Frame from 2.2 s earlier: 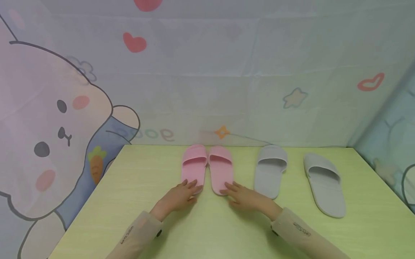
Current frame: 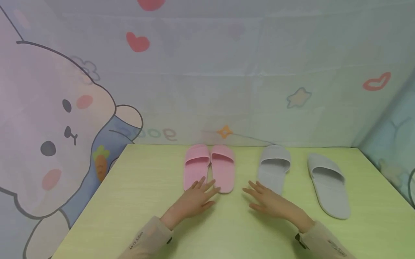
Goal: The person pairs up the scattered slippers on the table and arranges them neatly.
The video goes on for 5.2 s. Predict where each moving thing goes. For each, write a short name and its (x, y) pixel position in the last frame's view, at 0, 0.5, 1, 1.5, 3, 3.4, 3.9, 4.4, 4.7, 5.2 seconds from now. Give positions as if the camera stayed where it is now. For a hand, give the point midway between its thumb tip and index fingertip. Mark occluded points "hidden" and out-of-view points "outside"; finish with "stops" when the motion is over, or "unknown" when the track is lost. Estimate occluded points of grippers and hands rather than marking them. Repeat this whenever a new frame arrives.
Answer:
left hand: (216, 191) (222, 192) (230, 195) (242, 197) (263, 201) (267, 200) (272, 198) (272, 195) (275, 195) (275, 196)
right hand: (243, 192) (256, 196) (270, 193) (281, 191) (302, 190) (307, 188) stops

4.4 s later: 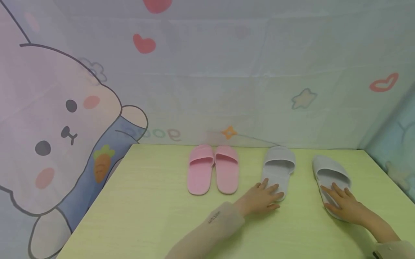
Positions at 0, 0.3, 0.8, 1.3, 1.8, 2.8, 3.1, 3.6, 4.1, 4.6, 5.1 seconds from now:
gray slipper: (278, 173) (278, 173) (277, 174) (277, 174) (275, 174) (272, 174) (270, 174) (266, 173) (264, 173) stops
gray slipper: (335, 188) (335, 188) (334, 187) (334, 187) (334, 187) (330, 187) (328, 187) (324, 187) (319, 186) (315, 186) (308, 184)
left hand: (276, 196) (279, 196) (279, 198) (279, 198) (279, 198) (277, 200) (276, 200) (273, 202) (270, 203) stops
right hand: (313, 189) (312, 190) (313, 188) (312, 189) (312, 190) (310, 191) (308, 192) (305, 193) (301, 193) (296, 194) (290, 195)

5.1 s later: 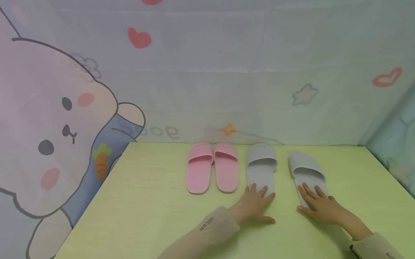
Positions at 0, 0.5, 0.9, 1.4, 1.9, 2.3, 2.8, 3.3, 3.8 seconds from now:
gray slipper: (309, 182) (305, 180) (301, 179) (295, 177) (291, 175) (287, 174) stops
right hand: (291, 193) (288, 192) (284, 191) (279, 188) (275, 186) (271, 182) unknown

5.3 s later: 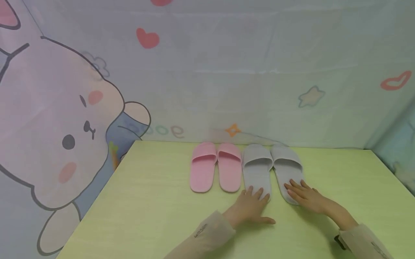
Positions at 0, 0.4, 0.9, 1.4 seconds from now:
left hand: (266, 203) (262, 207) (255, 209) unknown
right hand: (280, 184) (281, 189) (284, 198) unknown

